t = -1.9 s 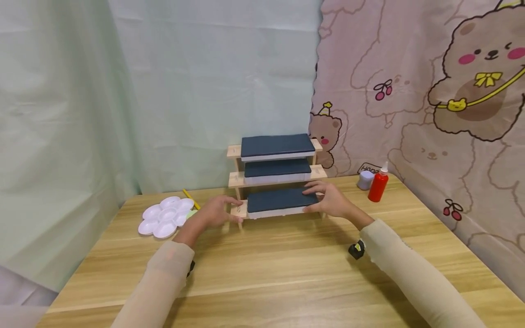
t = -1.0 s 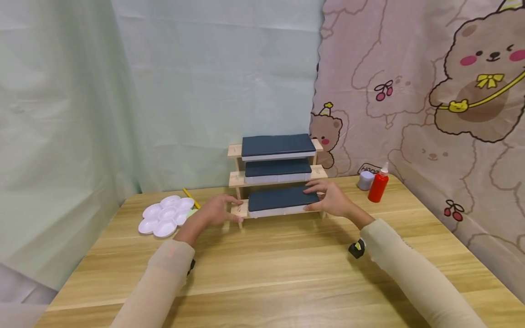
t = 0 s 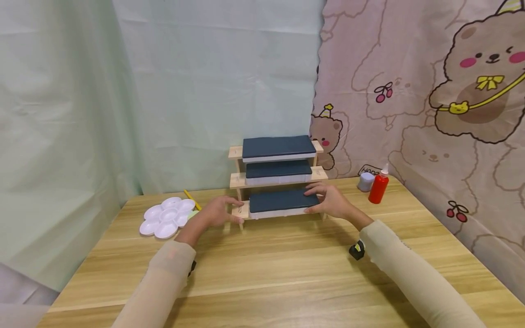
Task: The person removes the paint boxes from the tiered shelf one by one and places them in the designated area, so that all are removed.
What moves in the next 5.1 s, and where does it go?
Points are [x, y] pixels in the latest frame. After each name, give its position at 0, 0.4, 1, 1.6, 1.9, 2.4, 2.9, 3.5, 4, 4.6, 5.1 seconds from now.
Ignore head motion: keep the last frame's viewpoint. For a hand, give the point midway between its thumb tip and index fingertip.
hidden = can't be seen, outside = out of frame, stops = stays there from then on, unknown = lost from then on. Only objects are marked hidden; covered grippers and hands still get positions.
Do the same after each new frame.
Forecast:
right hand: [296, 204] [296, 205] [297, 205] [304, 183] [305, 172] [303, 159] [302, 153] [297, 153] [299, 152] [301, 154] [303, 154]

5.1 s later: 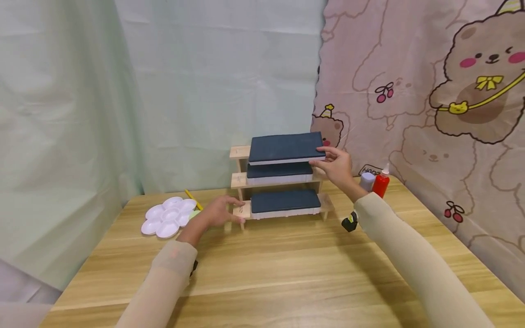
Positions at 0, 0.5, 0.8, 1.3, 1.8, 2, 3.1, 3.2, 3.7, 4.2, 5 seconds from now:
dark-lidded paint box: [287, 149] [289, 148] [290, 150] [296, 151] [300, 155] [302, 157] [320, 171] [322, 172] [336, 180] [350, 189] [364, 208]
right hand: [305, 154] [309, 156] [310, 157] [317, 160] [324, 163] [325, 165] [347, 181] [351, 184] [368, 193] [385, 201] [402, 221]

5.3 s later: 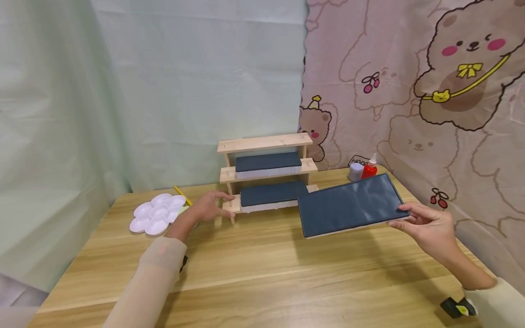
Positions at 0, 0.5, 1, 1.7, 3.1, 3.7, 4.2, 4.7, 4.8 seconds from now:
dark-lidded paint box: [349, 206] [353, 215] [354, 219] [354, 221] [356, 225] stops
right hand: [387, 217] [389, 225] [386, 227] [385, 225] [384, 229] [383, 235] stops

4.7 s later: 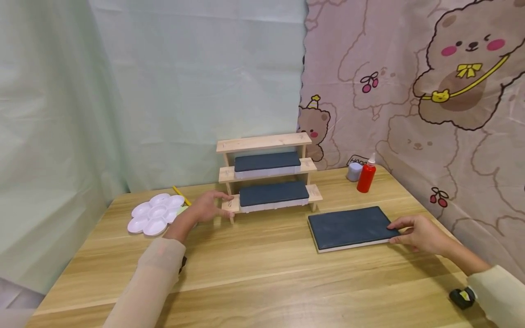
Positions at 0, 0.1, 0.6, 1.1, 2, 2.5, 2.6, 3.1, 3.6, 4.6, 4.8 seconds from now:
right hand: [380, 236] [380, 237] [379, 236] [381, 236] [349, 207] [329, 203] [325, 202] [311, 196] [301, 185] [285, 166] [283, 163]

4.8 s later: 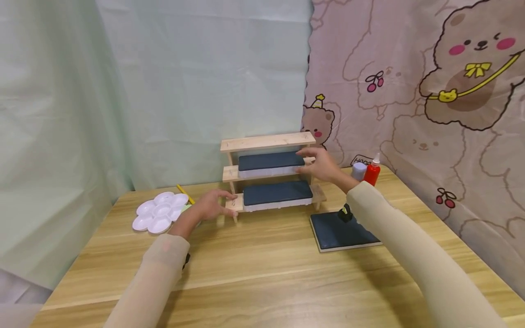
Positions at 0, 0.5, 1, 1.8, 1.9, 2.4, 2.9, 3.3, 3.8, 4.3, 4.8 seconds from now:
dark-lidded paint box: [272, 163] [272, 164] [272, 164] [272, 164] [272, 163] [273, 164] [275, 164] [275, 164] [276, 168] [275, 174] [274, 180]
right hand: [287, 163] [283, 162] [281, 163] [280, 165] [280, 165] [282, 164] [284, 165] [285, 165] [286, 169] [287, 174] [287, 180]

